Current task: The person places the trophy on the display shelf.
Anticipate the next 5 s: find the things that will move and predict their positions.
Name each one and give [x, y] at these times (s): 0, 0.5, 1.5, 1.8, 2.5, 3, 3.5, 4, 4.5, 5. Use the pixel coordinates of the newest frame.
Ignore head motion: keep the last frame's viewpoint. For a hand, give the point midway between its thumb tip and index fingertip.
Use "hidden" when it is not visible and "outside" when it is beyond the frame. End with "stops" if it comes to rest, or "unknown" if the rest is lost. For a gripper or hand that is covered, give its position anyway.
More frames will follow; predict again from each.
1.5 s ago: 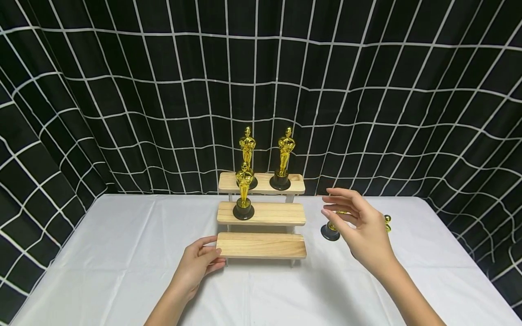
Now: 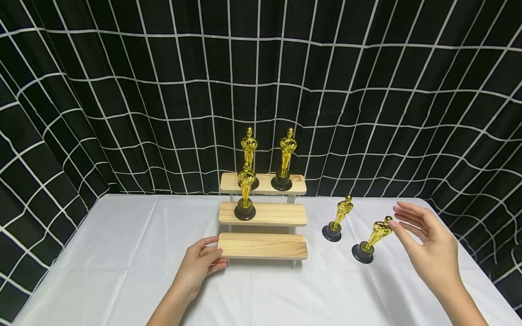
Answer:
gold trophy statuette with black base: [373, 239] [373, 239] [372, 241] [370, 239] [364, 232] [353, 222] [338, 211] [319, 200] [302, 193] [288, 192]
right hand: [393, 210] [383, 213] [381, 216] [379, 214] [371, 208] [361, 198] [344, 187] [328, 178] [312, 171] [299, 170]

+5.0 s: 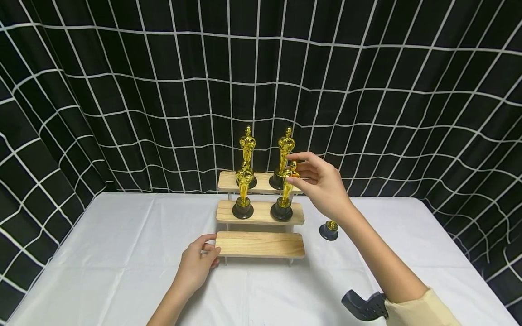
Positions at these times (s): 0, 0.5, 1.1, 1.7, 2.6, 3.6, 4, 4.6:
right hand: [297, 169] [291, 169] [294, 171] [309, 174] [331, 176] [342, 188] [342, 196] [345, 197]

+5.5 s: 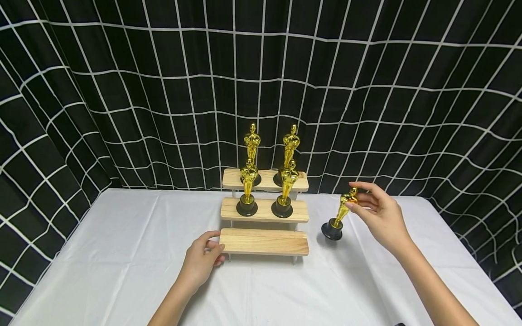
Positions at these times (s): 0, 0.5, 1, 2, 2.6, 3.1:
gold trophy statuette with black base: [340, 215] [330, 216] [315, 220] [272, 220] [256, 222] [249, 223]
right hand: [351, 192] [342, 194] [329, 195] [286, 196] [271, 197] [262, 199]

